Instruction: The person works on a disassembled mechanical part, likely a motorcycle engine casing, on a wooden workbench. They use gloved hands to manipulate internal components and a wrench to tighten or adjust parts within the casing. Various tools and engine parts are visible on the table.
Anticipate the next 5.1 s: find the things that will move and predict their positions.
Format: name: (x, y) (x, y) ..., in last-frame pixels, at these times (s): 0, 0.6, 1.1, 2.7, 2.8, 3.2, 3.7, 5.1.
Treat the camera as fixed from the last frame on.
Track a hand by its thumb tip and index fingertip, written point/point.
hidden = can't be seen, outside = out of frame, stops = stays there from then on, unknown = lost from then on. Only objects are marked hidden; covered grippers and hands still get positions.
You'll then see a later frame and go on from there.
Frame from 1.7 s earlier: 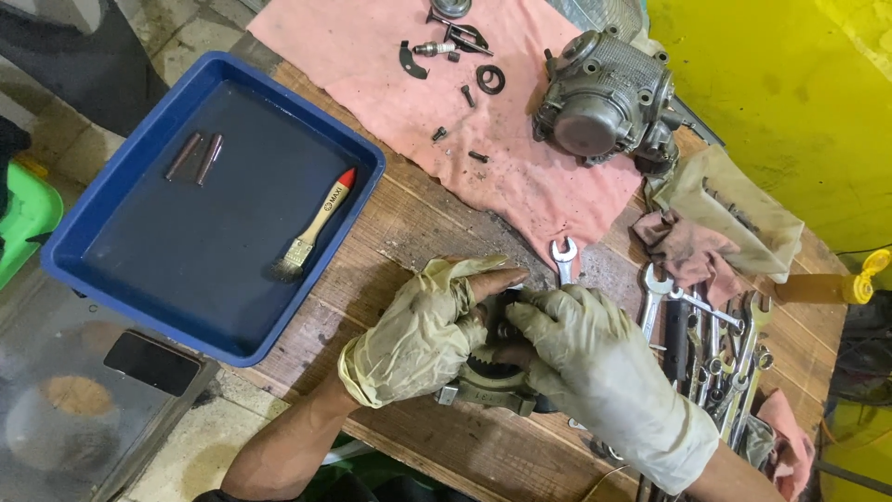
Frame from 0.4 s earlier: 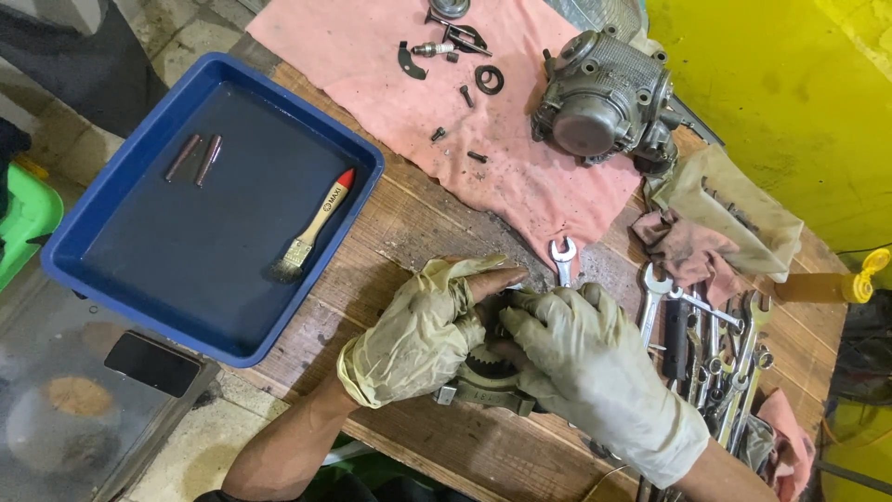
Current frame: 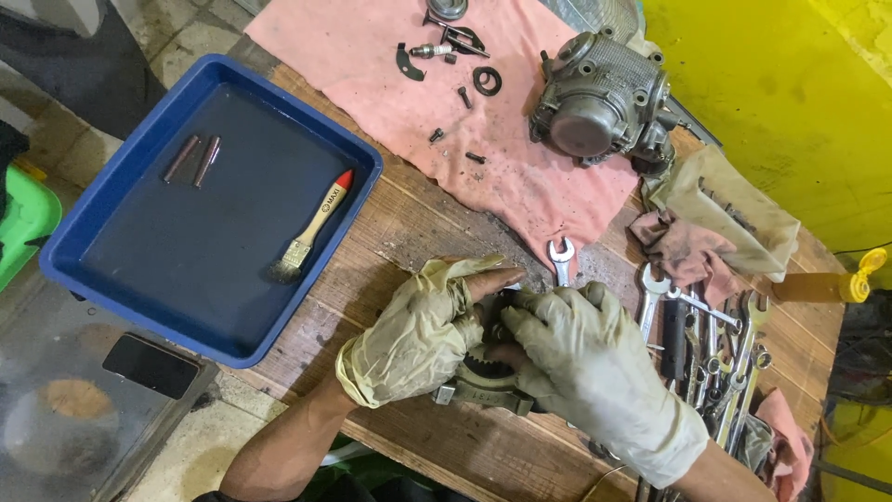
cylinder head with cam sprocket: (488, 357) (488, 357) (489, 356) (441, 337) (421, 337) (406, 340) (492, 338) (494, 354)
small dark bolt: hidden hidden (500, 325) hidden hidden hidden outside (502, 321)
left hand: (484, 322)/(521, 275) (481, 323)/(521, 272) (474, 318)/(521, 272) (411, 298)/(437, 263) (400, 286)/(419, 260) (389, 278)/(406, 263) (467, 315)/(480, 274) (482, 322)/(526, 272)
right hand: (495, 349)/(505, 309) (533, 350)/(500, 324) (559, 356)/(515, 316) unknown

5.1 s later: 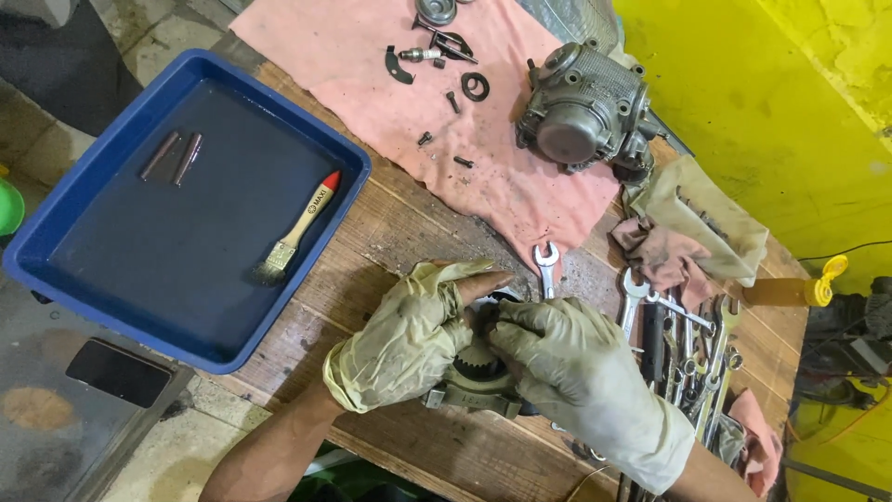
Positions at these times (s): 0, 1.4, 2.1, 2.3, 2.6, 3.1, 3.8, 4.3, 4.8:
right hand: (514, 355)/(493, 323) (502, 357)/(493, 322) (500, 359)/(495, 324) (499, 359)/(495, 323) (496, 360)/(494, 322) (506, 362)/(497, 322) (503, 366)/(491, 320) (490, 349)/(500, 315) (508, 359)/(494, 318)

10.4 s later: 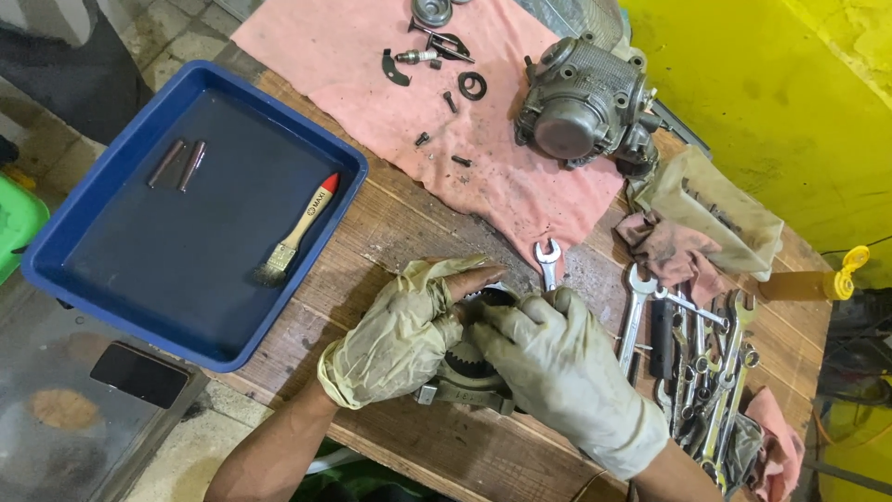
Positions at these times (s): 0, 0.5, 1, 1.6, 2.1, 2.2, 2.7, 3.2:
cylinder head with cam sprocket: (471, 356) (472, 355) (473, 355) (472, 355) (472, 356) (473, 356) (472, 356) (523, 348)
left hand: (458, 325)/(502, 270) (458, 323)/(502, 268) (458, 325)/(503, 269) (457, 326)/(501, 268) (457, 329)/(503, 269) (460, 328)/(503, 270) (461, 326)/(506, 269) (505, 313)/(522, 276)
right hand: (495, 335)/(472, 323) (504, 342)/(484, 316) (497, 345)/(478, 324) (505, 336)/(481, 317) (501, 347)/(479, 324) (497, 341)/(471, 325) (507, 334)/(475, 320) (657, 343)/(664, 313)

